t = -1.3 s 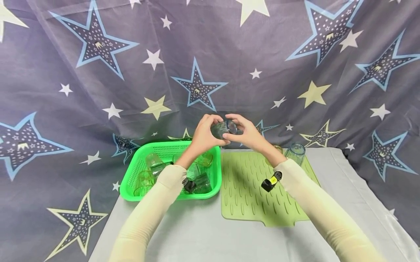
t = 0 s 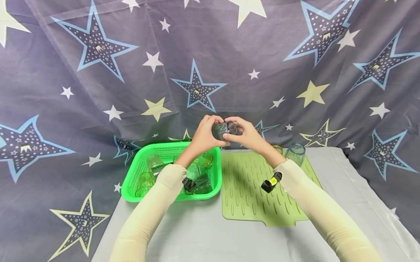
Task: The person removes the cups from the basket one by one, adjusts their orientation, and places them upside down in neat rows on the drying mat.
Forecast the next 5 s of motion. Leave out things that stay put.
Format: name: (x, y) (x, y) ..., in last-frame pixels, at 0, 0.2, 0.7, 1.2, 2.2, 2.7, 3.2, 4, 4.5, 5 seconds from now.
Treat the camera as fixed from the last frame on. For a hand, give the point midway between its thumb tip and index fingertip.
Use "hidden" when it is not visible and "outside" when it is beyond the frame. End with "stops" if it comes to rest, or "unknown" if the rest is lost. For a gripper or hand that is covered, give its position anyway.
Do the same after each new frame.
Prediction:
clear blue-gray glass cup: (224, 130) (225, 130) (229, 128) (241, 125) (247, 127) (249, 129) (250, 130) (253, 131) stops
left hand: (221, 133) (222, 132) (213, 132) (197, 141) (194, 152) (193, 149) (195, 150) (198, 150) (196, 149) (191, 148)
right hand: (219, 127) (220, 127) (226, 124) (234, 121) (242, 122) (244, 124) (246, 125) (249, 126) stops

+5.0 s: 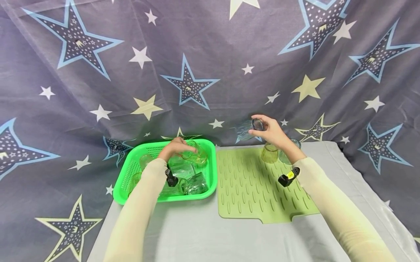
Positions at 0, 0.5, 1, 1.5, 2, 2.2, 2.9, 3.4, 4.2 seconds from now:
clear blue-gray glass cup: (249, 130) (250, 132) (250, 135) (249, 138) (248, 143) (248, 146) (246, 150) stops
tall amber glass cup: (194, 155) (193, 150) (192, 146) (189, 146) (187, 149) (186, 150) (185, 150) (187, 147) (193, 141)
left hand: (184, 148) (182, 145) (182, 140) (179, 140) (176, 142) (175, 143) (173, 143) (175, 142) (179, 138)
right hand: (245, 124) (245, 126) (245, 129) (243, 133) (242, 138) (241, 140) (239, 145) stops

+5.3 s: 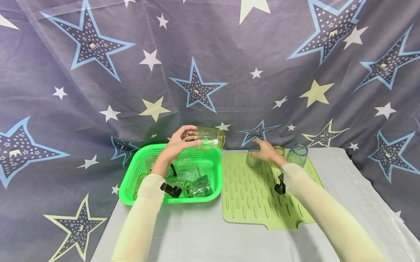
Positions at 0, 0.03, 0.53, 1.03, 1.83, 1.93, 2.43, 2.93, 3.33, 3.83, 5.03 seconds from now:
tall amber glass cup: (209, 138) (210, 138) (216, 136) (224, 135) (233, 137) (233, 137) (234, 137) (235, 136) (237, 134) (240, 133) (243, 132)
left hand: (194, 135) (194, 135) (199, 133) (206, 132) (215, 133) (215, 133) (214, 134) (198, 140) (185, 144) (170, 151) (161, 167)
right hand: (245, 146) (245, 145) (246, 128) (242, 120) (231, 130) (232, 130) (232, 131) (233, 130) (235, 128) stops

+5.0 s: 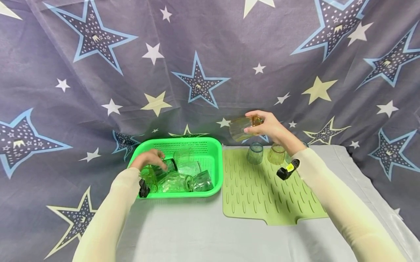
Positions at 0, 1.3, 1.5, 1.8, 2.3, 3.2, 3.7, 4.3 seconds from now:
tall amber glass cup: (245, 128) (243, 132) (241, 133) (241, 134) (241, 135) (239, 138) (236, 143) (235, 149)
right hand: (239, 123) (236, 128) (235, 129) (235, 130) (234, 131) (233, 136) (230, 141) (229, 145)

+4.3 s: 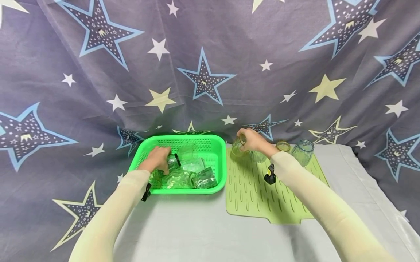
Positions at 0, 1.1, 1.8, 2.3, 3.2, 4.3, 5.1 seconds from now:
tall amber glass cup: (239, 147) (239, 151) (238, 153) (238, 153) (240, 153) stops
dark smoky glass cup: (169, 163) (169, 161) (170, 159) (172, 155) (182, 146) (196, 136) (218, 134)
left hand: (165, 162) (166, 161) (165, 160) (166, 156) (177, 146) (190, 138) (212, 134)
right hand: (234, 143) (232, 148) (231, 149) (231, 148) (231, 146) (234, 134) (238, 131)

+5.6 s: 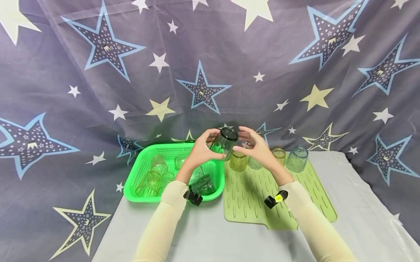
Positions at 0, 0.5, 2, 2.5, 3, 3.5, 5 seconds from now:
dark smoky glass cup: (224, 143) (230, 145) (235, 148) (243, 143) (260, 141) (280, 147) (299, 167)
left hand: (218, 143) (223, 145) (221, 145) (210, 153) (207, 165) (206, 171) (208, 179)
right hand: (232, 137) (230, 138) (231, 141) (240, 137) (258, 134) (278, 139) (294, 159)

